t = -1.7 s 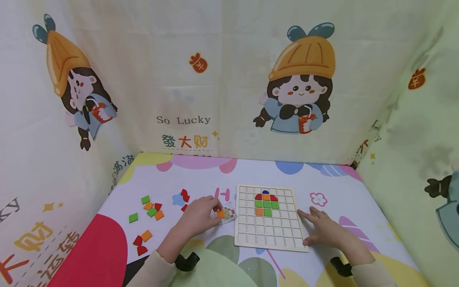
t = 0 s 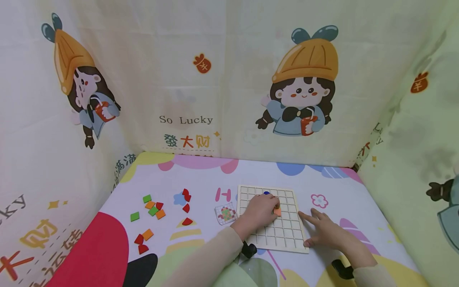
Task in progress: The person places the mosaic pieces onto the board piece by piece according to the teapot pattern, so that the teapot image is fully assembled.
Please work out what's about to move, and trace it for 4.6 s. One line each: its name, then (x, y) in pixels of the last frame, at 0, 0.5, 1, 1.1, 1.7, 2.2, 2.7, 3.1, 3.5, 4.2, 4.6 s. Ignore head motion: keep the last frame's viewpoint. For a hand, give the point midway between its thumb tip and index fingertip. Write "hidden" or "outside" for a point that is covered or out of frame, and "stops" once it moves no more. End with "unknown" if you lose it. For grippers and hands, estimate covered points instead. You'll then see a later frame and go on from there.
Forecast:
green square tile: (135, 216) (135, 216) (135, 216) (135, 216) (135, 216) (135, 216) (135, 216) (135, 216) (141, 215) (152, 213) (159, 211)
left hand: (279, 214) (277, 219) (273, 219) (269, 217) (255, 209) (233, 203) (209, 210) (185, 211) (160, 210) (142, 214) (157, 219)

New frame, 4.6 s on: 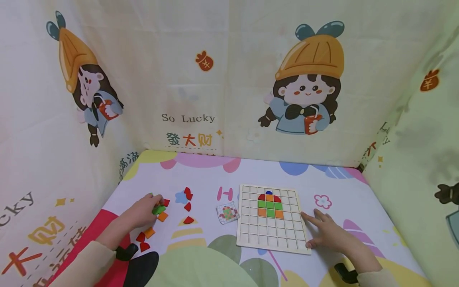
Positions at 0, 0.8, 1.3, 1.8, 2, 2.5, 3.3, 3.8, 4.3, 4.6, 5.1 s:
green square tile: (160, 210) (199, 213) (223, 210) (240, 210) (246, 210) (259, 214) (265, 219) stops
left hand: (159, 217) (201, 219) (225, 214) (243, 216) (249, 217) (261, 221) (266, 227) (265, 226) (259, 225) (248, 225) (222, 223)

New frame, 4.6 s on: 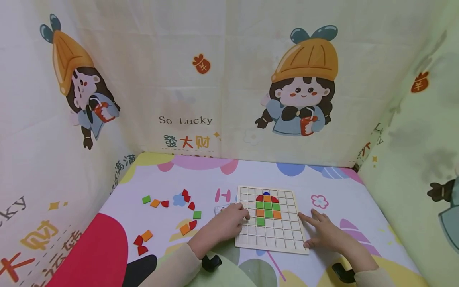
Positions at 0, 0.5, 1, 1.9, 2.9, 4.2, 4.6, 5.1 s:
orange square tile: (185, 229) hidden hidden (185, 228) (196, 218) (245, 215) (257, 218) (267, 219)
left hand: (246, 226) (220, 225) (190, 232) (184, 235) (194, 224) (245, 221) (257, 224) (266, 223)

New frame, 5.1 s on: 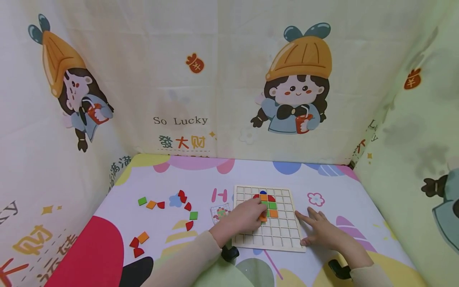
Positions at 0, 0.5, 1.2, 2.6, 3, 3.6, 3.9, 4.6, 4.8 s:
green square tile: (194, 215) (194, 215) (194, 215) hidden hidden (191, 215) (192, 215) (200, 214) (205, 214)
left hand: (262, 222) (265, 223) (266, 229) (215, 217) (202, 217) (191, 222) (192, 221) (201, 218) (205, 218)

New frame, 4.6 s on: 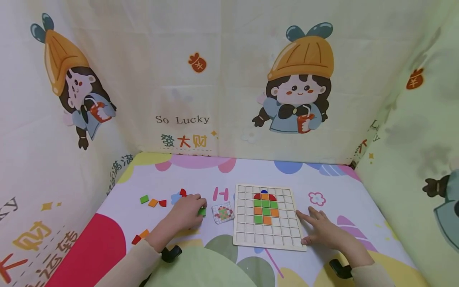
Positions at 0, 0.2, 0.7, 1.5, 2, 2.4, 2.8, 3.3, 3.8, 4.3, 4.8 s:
green square tile: (202, 212) (207, 212) (219, 210) (244, 209) (261, 213) (272, 218) (276, 220) stops
left hand: (203, 217) (207, 216) (219, 214) (245, 213) (262, 218) (274, 222) (277, 224) (277, 227) (275, 226) (257, 224) (225, 225)

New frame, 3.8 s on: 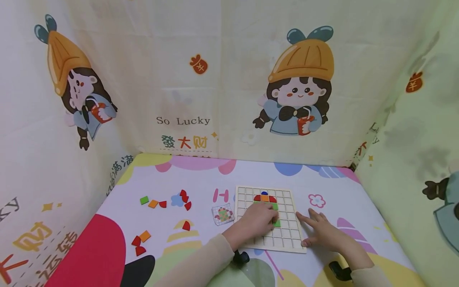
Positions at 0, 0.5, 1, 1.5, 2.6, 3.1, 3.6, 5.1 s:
orange square tile: (153, 203) (153, 203) (153, 203) (153, 203) (156, 205) (168, 204) (189, 207) (251, 224)
left hand: (275, 227) (257, 225) (225, 226) (183, 212) (153, 211) (165, 210) (185, 213) (250, 229)

